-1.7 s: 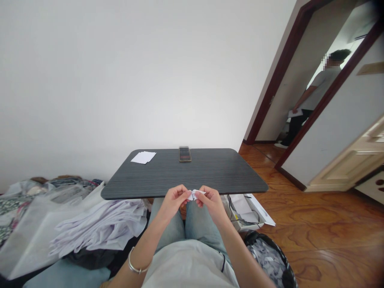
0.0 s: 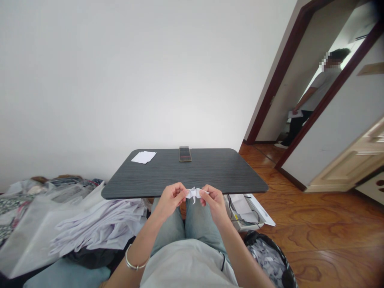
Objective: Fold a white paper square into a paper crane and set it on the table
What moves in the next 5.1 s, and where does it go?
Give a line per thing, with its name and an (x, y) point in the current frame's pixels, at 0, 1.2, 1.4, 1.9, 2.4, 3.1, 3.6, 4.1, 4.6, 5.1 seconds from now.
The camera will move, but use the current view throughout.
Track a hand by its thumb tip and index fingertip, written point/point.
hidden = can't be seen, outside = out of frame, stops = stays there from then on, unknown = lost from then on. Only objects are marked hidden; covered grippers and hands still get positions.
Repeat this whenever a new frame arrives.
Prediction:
right hand: (200, 191)/(203, 200) (200, 188)/(200, 197) (195, 191)/(196, 201) (196, 191)/(196, 195) (194, 195)/(195, 197) (196, 194)/(199, 199) (197, 194)/(198, 199) (198, 191)/(198, 197) stops

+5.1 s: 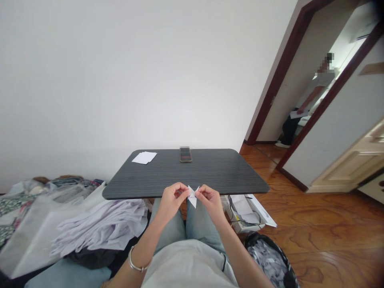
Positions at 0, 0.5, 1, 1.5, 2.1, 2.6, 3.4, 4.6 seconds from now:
white paper crane: (193, 197) (193, 196) (193, 195) (194, 200) (188, 192) (188, 195) (190, 194) (193, 189)
left hand: (190, 190)/(189, 194) (191, 192)/(189, 196) (191, 191)/(189, 195) (189, 187)/(188, 199) (187, 186)/(184, 193) (186, 185)/(183, 194) (186, 185)/(182, 196) (190, 188)/(185, 197)
right hand: (196, 192)/(197, 196) (196, 192)/(197, 197) (196, 192)/(198, 198) (196, 196)/(198, 201) (194, 195)/(197, 204) (192, 198)/(197, 205) (195, 193)/(199, 202) (196, 192)/(196, 194)

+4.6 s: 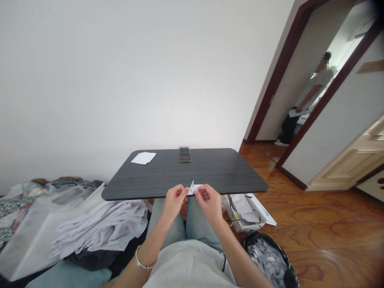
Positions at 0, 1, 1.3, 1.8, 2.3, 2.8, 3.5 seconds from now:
white paper crane: (193, 189) (194, 191) (194, 190) (202, 185) (205, 183) (202, 179) (220, 157)
left hand: (190, 188)/(185, 197) (197, 194)/(193, 194) (197, 194)/(194, 193) (182, 188)/(182, 184) (177, 186)/(178, 184) (195, 183)/(198, 185) (168, 169)/(166, 168)
right hand: (196, 192)/(196, 194) (197, 191)/(198, 193) (197, 191)/(197, 193) (206, 184)/(205, 187) (209, 183)/(208, 185) (205, 180)/(204, 183) (223, 157)/(223, 159)

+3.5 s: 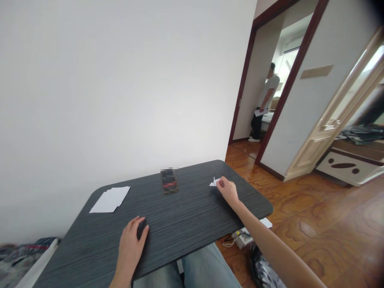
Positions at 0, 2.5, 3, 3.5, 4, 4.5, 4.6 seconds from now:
white paper crane: (214, 182) (210, 165) stops
right hand: (218, 182)/(218, 185) (212, 163)/(212, 161) (215, 166)/(212, 165) (214, 166)/(211, 165) (215, 166)/(212, 167) (212, 176)/(208, 175) (208, 182)/(204, 179)

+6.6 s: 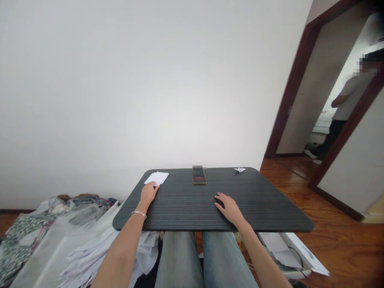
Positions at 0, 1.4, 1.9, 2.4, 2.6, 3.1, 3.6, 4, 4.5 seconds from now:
white paper square: (156, 178) (158, 180) (186, 198) (202, 215) (202, 216) (203, 218) (204, 218) (204, 217) (206, 211)
left hand: (159, 186)/(157, 184) (158, 184)/(160, 182) (181, 208)/(185, 207) (200, 224)/(200, 216) (199, 221)/(198, 206) (201, 225)/(200, 206) (203, 235)/(202, 211) (202, 231)/(203, 218) (194, 216)/(201, 213)
right hand: (217, 203)/(215, 197) (217, 203)/(215, 197) (218, 203)/(215, 197) (221, 202)/(215, 197) (221, 202)/(215, 198) (221, 214)/(211, 205) (217, 220)/(210, 211) (218, 216)/(211, 212) (217, 216)/(212, 205)

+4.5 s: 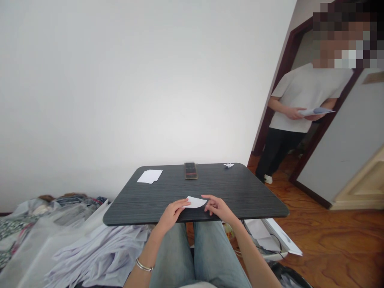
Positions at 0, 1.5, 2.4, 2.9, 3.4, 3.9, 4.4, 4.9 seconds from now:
left hand: (184, 207)/(192, 204) (184, 209)/(183, 210) (184, 212)/(180, 220) (184, 212)/(182, 216) (185, 212)/(181, 218) (188, 211)/(187, 204) stops
right hand: (206, 206)/(202, 196) (204, 209)/(207, 211) (208, 208)/(211, 217) (208, 209)/(210, 216) (210, 209)/(211, 218) (210, 210)/(212, 219) (210, 209)/(214, 214) (209, 209)/(213, 206)

